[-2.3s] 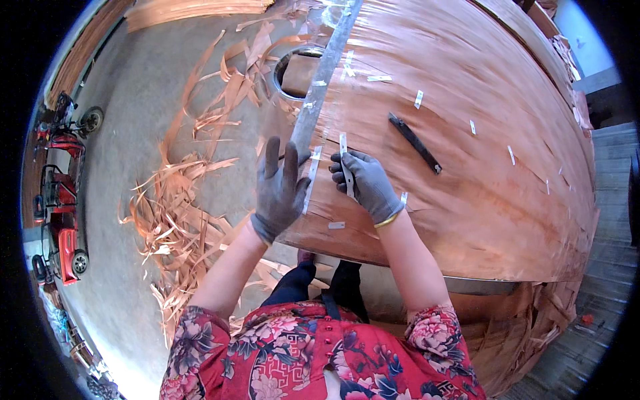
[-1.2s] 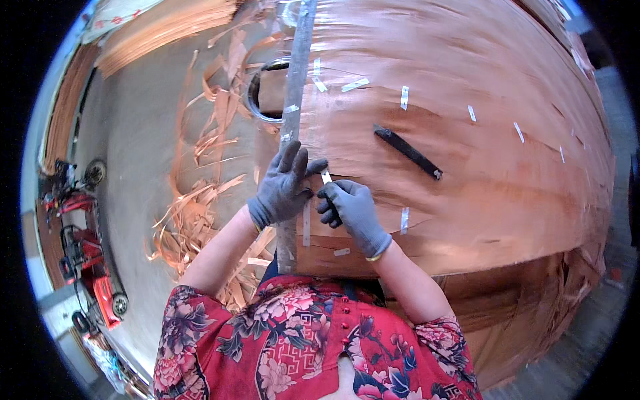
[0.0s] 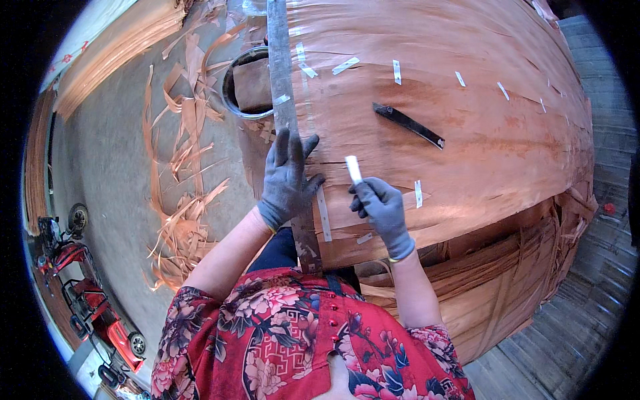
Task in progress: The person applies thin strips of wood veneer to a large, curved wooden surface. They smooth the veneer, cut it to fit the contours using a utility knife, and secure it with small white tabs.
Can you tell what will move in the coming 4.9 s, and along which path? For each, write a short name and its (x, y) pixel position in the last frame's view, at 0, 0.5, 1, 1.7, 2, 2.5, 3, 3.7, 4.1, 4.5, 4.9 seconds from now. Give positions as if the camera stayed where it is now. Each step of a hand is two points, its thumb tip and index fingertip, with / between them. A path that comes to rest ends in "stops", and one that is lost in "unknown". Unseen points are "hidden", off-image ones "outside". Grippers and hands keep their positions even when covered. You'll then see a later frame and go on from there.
white paper tape strip: (354, 171) (439, 201) (388, 196) (351, 186) (338, 182) (338, 179) (344, 177) (326, 166) (331, 164) (333, 166) (347, 197)
left hand: (319, 176)/(306, 133) (319, 175)/(292, 129) (298, 158)/(295, 128) (303, 147)/(323, 141) (301, 156)/(316, 149) (304, 161)/(316, 152) (312, 167)/(316, 151) (314, 170)/(317, 154) (314, 165)/(326, 153) (310, 167)/(322, 158) (347, 140)/(348, 111)
right hand: (362, 184)/(353, 190) (471, 197)/(462, 187) (391, 206)/(379, 202) (360, 193)/(344, 193) (343, 190)/(329, 192) (343, 189)/(329, 190) (350, 183)/(336, 187) (331, 165)/(350, 183) (334, 161)/(353, 180) (340, 169)/(362, 189) (348, 170)/(366, 180)

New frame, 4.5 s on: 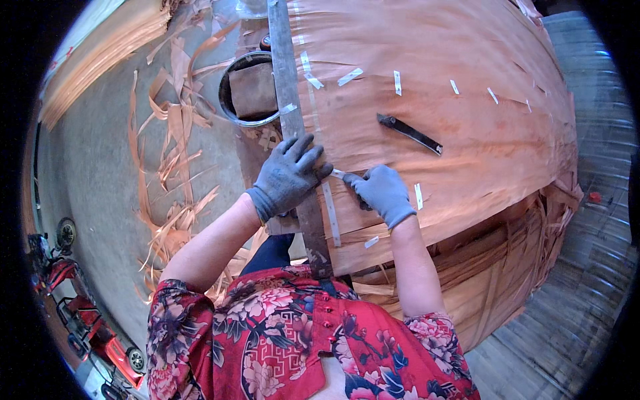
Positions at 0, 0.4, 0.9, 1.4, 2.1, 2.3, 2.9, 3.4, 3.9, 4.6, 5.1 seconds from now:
white paper tape strip: (338, 174) (353, 203) (373, 242) (412, 261) (367, 213) (370, 217) (388, 240) (401, 258) (431, 250) (451, 275) (493, 268)
black utility knife: (410, 133) (410, 133) (410, 133) (410, 133) (410, 133) (410, 133) (410, 133) (410, 133) (410, 133) (407, 136) (464, 135)
left hand: (317, 176)/(329, 167) (352, 149)/(353, 120) (364, 156)/(354, 112) (371, 211)/(370, 164) (353, 223)/(370, 201) (354, 223)/(371, 208) (400, 213)/(413, 184) (381, 224)/(385, 186) (411, 229)/(422, 194) (384, 123)/(402, 104) (445, 138)/(458, 118)
right hand: (345, 176)/(365, 195) (351, 177)/(368, 186) (322, 230)/(324, 227) (413, 264)/(403, 267) (370, 215)/(371, 228) (372, 216)/(381, 226) (386, 234)/(390, 237) (401, 259)/(396, 264) (430, 251)/(424, 254) (452, 274)/(445, 277) (494, 266)/(490, 267)

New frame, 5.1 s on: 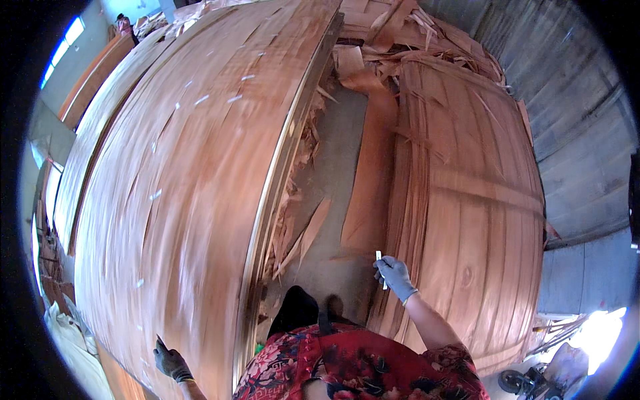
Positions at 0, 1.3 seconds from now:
white paper tape strip: (380, 264) (393, 80)
black utility knife: (161, 343) (241, 94)
left hand: (167, 353)/(154, 336) (241, 104)/(237, 95)
right hand: (377, 261)/(376, 267) (394, 82)/(393, 84)

